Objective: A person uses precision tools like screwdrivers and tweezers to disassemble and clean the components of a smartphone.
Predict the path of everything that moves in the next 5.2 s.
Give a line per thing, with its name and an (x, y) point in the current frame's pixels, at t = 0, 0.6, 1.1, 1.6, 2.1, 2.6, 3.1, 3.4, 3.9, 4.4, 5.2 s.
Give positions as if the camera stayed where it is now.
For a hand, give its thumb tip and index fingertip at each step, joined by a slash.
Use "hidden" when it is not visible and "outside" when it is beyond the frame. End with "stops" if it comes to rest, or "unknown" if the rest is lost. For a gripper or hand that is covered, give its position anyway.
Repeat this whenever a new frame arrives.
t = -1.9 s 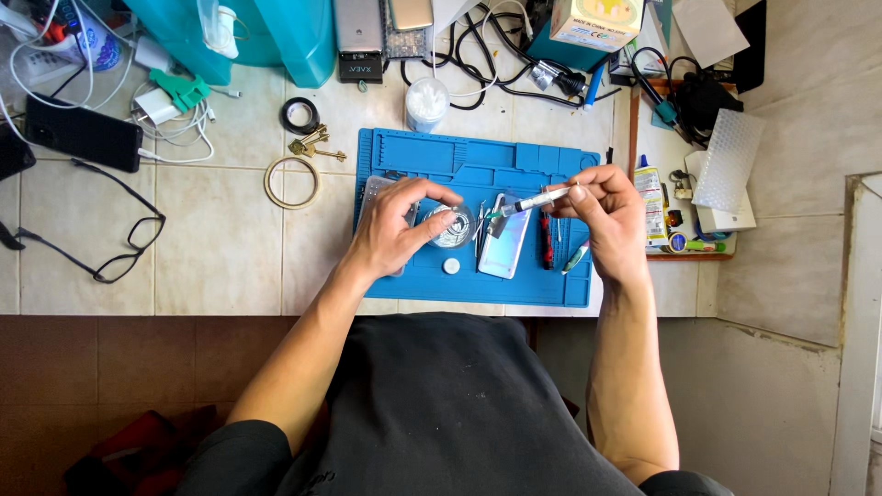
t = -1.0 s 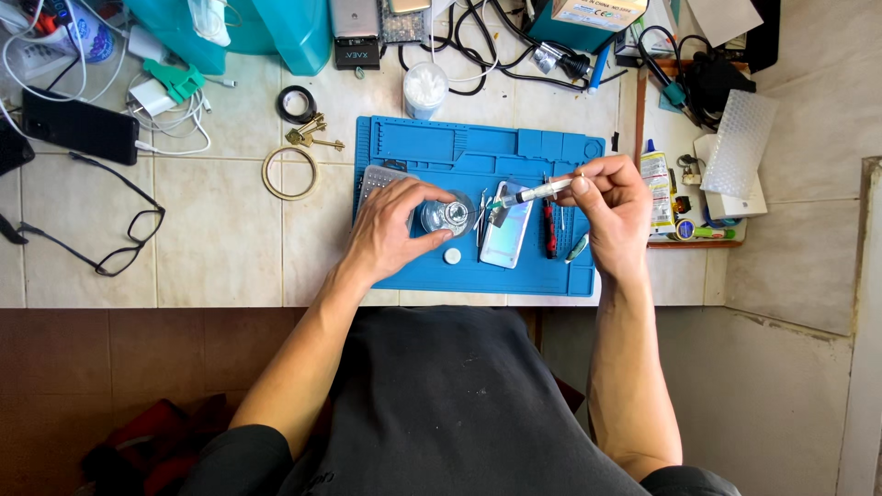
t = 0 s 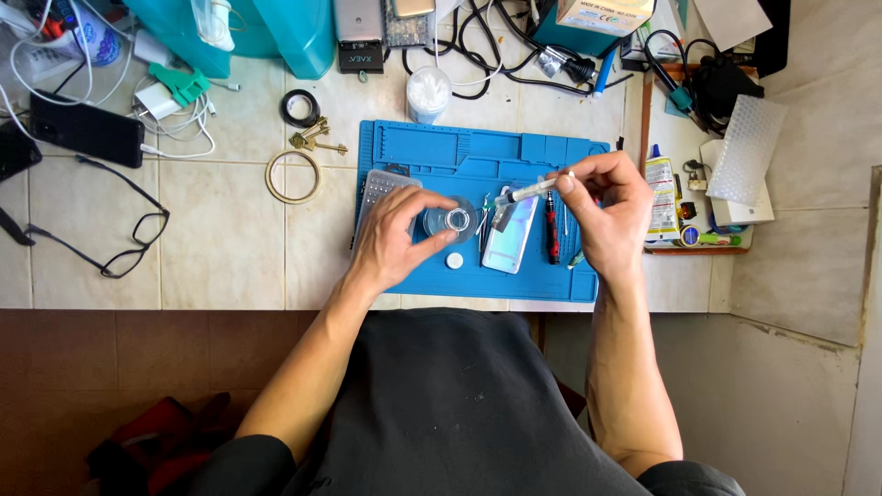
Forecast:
small syringe with needle: (533, 189) (547, 175) (496, 177) stops
small clear bottle: (449, 222) (446, 224) (446, 224) (446, 224) (447, 228) (444, 230) (444, 232) (450, 226) (442, 224) (439, 238) (434, 234)
white bottle cap: (453, 260) (459, 273) (464, 283) (461, 229) (462, 224) (464, 226) (463, 229) (465, 226) (458, 229) stops
left hand: (455, 234)/(453, 207) (451, 280)/(465, 263) (463, 288)/(473, 275) (467, 236)/(464, 223) (475, 228)/(465, 217) (481, 231)/(465, 215) (482, 238)/(452, 225) (476, 239)/(459, 219) (471, 247)/(450, 220) (459, 246)/(473, 230) (462, 243)/(466, 223)
right hand: (556, 174)/(569, 170) (553, 201)/(564, 194) (514, 186)/(508, 170) (508, 197)/(506, 183) (449, 246)/(455, 198) (433, 249)/(447, 208) (442, 259)/(444, 206) (450, 256)/(445, 210) (443, 256)/(444, 217) (436, 251)/(438, 211) (439, 255)/(441, 210)

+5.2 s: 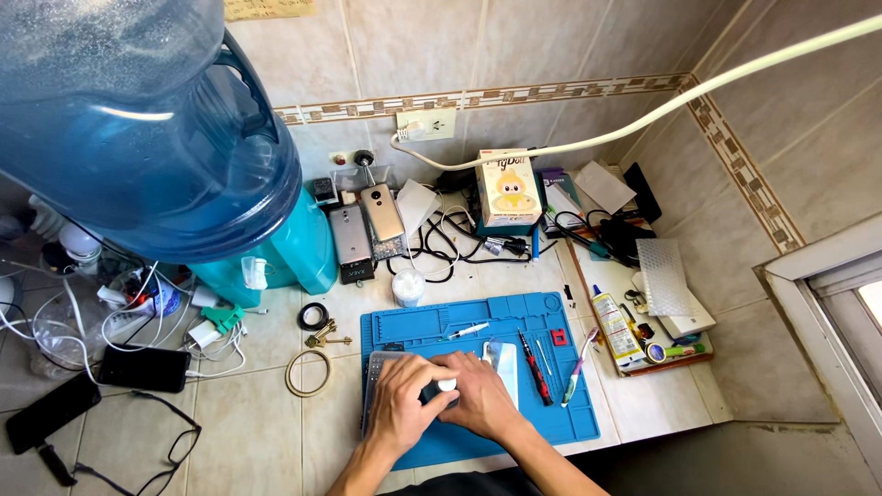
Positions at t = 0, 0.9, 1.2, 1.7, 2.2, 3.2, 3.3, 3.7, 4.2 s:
left hand: (453, 392)/(451, 374) (449, 389)/(461, 383) (468, 384)/(443, 384) (464, 387)/(447, 384) (458, 391)/(447, 381) (462, 386)/(445, 383) (457, 388)/(448, 386) (474, 387)/(441, 381) (452, 390)/(448, 391)

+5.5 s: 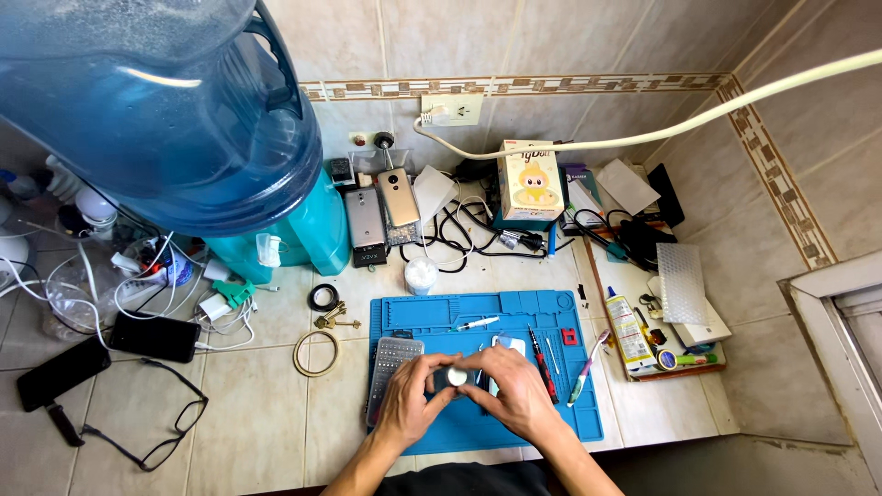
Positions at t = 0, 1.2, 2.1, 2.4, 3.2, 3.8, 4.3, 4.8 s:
left hand: (458, 389)/(452, 362) (454, 383)/(450, 367) (477, 389)/(454, 374) stops
right hand: (456, 388)/(456, 366) (442, 379)/(472, 371) (473, 381)/(455, 370) (466, 378)/(476, 367) (463, 387)/(462, 379) (467, 388)/(469, 395) (463, 383)/(467, 378) (473, 377)/(470, 364)

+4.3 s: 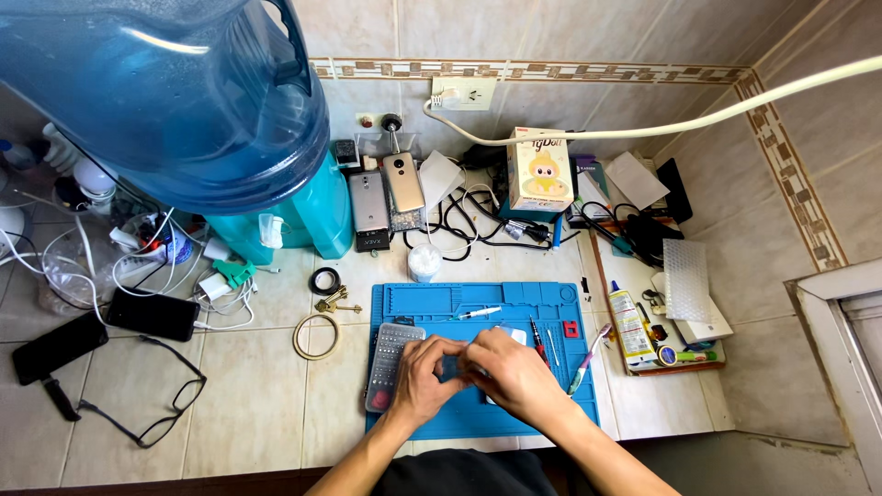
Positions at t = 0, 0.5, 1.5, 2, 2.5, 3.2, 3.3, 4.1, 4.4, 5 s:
small clear bottle: (452, 368) (455, 364) (453, 365) (453, 366) (451, 367) (451, 368) (456, 361) (461, 355) (462, 352) (458, 358)
white bottle cap: hidden (474, 363) (470, 365) (471, 365) (468, 365) (469, 366) (473, 358) (476, 350) (482, 345) (484, 351)
left hand: (475, 378)/(464, 356) (478, 375)/(466, 356) (475, 378)/(467, 357) (477, 379)/(464, 357) (475, 376)/(465, 354) (471, 379)/(460, 355) (478, 374)/(465, 348) (485, 364)/(472, 340) (485, 362)/(473, 338) (477, 372)/(465, 347)
right hand: (464, 373)/(468, 368) (474, 367)/(471, 354) (475, 364)/(470, 360) (475, 372)/(473, 359) (469, 368)/(480, 364) (465, 374)/(474, 362) (475, 370)/(481, 356) (485, 355)/(481, 353) (476, 358)/(490, 337) (493, 361)/(483, 345)

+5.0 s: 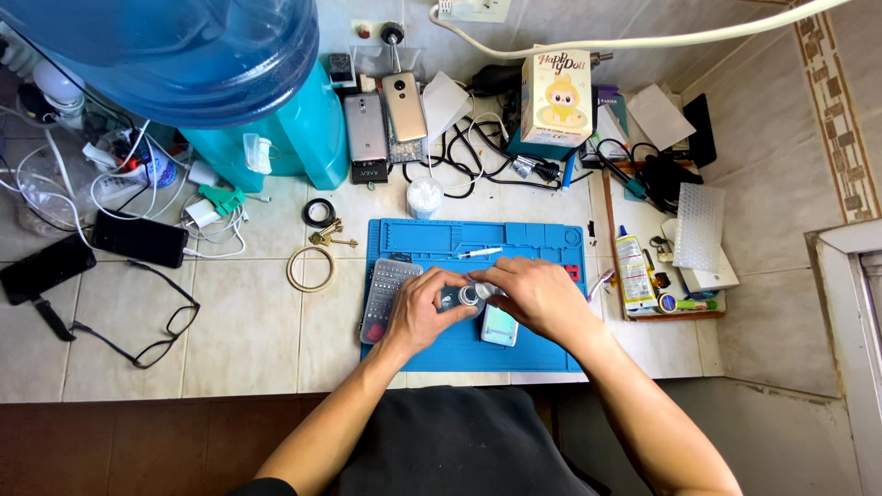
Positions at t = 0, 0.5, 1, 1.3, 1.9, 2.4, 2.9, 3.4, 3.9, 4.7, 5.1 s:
white bottle cap: (484, 289) (471, 299) (472, 302) (475, 302) (479, 302) (482, 303) (477, 311) (476, 308) (480, 309) hidden hidden
left hand: (474, 311)/(464, 286) (474, 314)/(462, 293) (478, 316)/(459, 291) (474, 314)/(459, 292) (485, 322)/(464, 298) stops
right hand: (492, 300)/(483, 283) (468, 308)/(478, 293) (472, 312)/(473, 302) (461, 313)/(469, 302) (481, 311)/(477, 315) (465, 322)/(494, 296) (486, 307)/(479, 305) (479, 311)/(477, 301) (480, 310)/(480, 302) (493, 307)/(488, 312) (485, 310)/(488, 318)

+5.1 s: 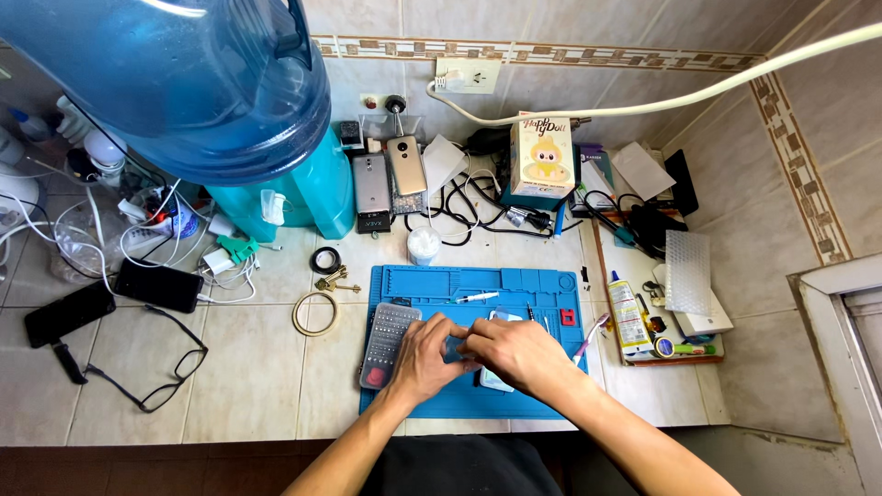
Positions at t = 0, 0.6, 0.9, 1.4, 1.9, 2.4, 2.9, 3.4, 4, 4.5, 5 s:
white bottle cap: hidden (475, 345) (472, 346) (470, 346) (472, 345) (476, 325) (471, 342) (474, 342) (477, 342) stops
right hand: (476, 350)/(478, 357) (474, 358)/(487, 337) (482, 348)/(482, 344) (476, 356)/(481, 345) (473, 360)/(477, 341) (476, 337)/(474, 324) (482, 348)/(475, 337) (472, 352)/(467, 342) (481, 355)/(481, 340) (479, 344)/(484, 338) (472, 354)/(483, 325)

